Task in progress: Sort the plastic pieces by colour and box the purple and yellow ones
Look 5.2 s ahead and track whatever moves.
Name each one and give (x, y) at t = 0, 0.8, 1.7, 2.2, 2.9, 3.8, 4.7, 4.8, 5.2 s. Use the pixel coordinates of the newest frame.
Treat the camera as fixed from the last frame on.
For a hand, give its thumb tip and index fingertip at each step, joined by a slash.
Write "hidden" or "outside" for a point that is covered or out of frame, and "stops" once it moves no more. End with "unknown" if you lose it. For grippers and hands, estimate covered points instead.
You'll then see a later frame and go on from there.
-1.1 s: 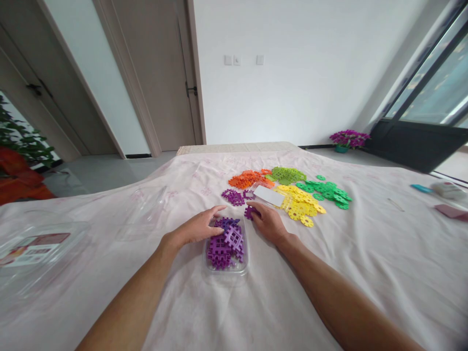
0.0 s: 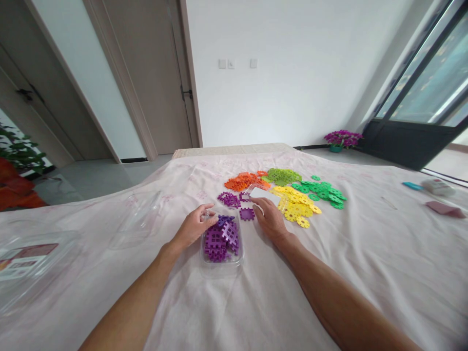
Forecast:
solid purple square piece: (247, 214) (247, 214) (249, 224) (247, 227) (247, 211) (229, 250) stops
white card: (265, 196) (255, 198) (246, 200) (254, 199) stops
left hand: (217, 219)/(214, 206) (210, 212)/(213, 209) (210, 213)/(213, 209) (210, 213)/(213, 210) (210, 213)/(213, 210) (209, 212)/(214, 211) (210, 214)/(214, 211) (212, 215)/(215, 212) (215, 216)/(216, 211)
right hand: (256, 207)/(249, 200) (258, 210)/(261, 204) (243, 228)/(240, 218) (250, 218)/(248, 223) (252, 206)/(249, 207) (242, 213)/(237, 215) (246, 222)/(243, 227) stops

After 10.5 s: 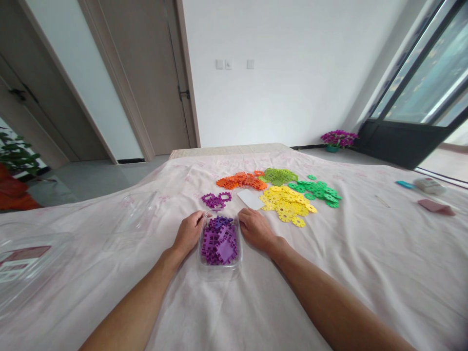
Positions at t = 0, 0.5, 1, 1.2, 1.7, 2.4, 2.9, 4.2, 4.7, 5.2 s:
right hand: (242, 222)/(241, 228) (242, 222)/(241, 228) (241, 222)/(240, 228) (242, 222)/(240, 227) (241, 222)/(238, 226) (241, 222)/(239, 226) (241, 222)/(239, 226) (242, 220)/(236, 218) (247, 216)/(244, 206) (245, 216)/(244, 209)

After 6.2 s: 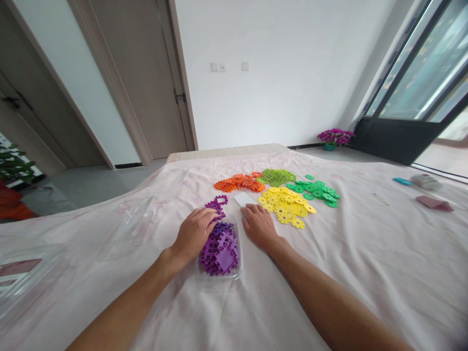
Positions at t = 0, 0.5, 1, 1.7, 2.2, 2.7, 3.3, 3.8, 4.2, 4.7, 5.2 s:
left hand: (217, 220)/(221, 217) (225, 231)/(229, 227) (222, 204)/(227, 201) (217, 211)/(217, 211) (212, 209)/(212, 206) (209, 210)/(210, 203) (208, 209)/(209, 202) (215, 215)/(214, 204) (213, 213)/(215, 206) (207, 207)/(209, 203) (210, 210)/(212, 205)

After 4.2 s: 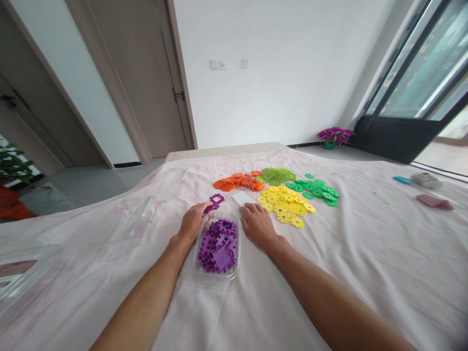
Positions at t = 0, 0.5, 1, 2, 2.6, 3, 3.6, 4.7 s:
bunch of purple pieces: (209, 209) (206, 204) (208, 206) (202, 201) (208, 204) (202, 203) (205, 207) (207, 206)
left hand: (212, 212)/(214, 205) (206, 206)/(208, 202) (209, 209)/(211, 204) (199, 202)/(199, 198) (207, 207)/(211, 201) (200, 203)/(201, 197) (204, 206)/(206, 200) (205, 208)/(205, 199)

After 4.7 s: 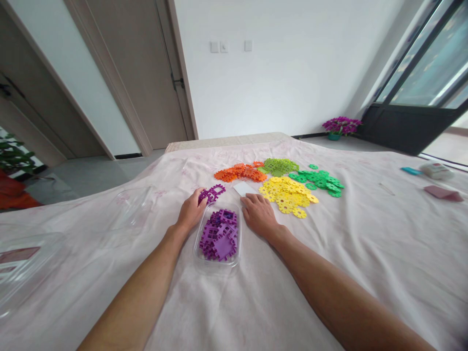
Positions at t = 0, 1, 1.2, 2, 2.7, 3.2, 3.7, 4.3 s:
bunch of purple pieces: (208, 196) (215, 191) (224, 200) (226, 213) (219, 215) stops
hollow purple square piece: (218, 189) (218, 189) (218, 189) (218, 189) (218, 189) (219, 189) (212, 187) (201, 184)
left hand: (206, 198)/(206, 189) (215, 192)/(215, 184) (223, 202)/(223, 194) (226, 212)/(231, 209) (225, 205)/(226, 197) (218, 187)/(219, 183) (214, 191)/(212, 192) (200, 174)/(202, 188)

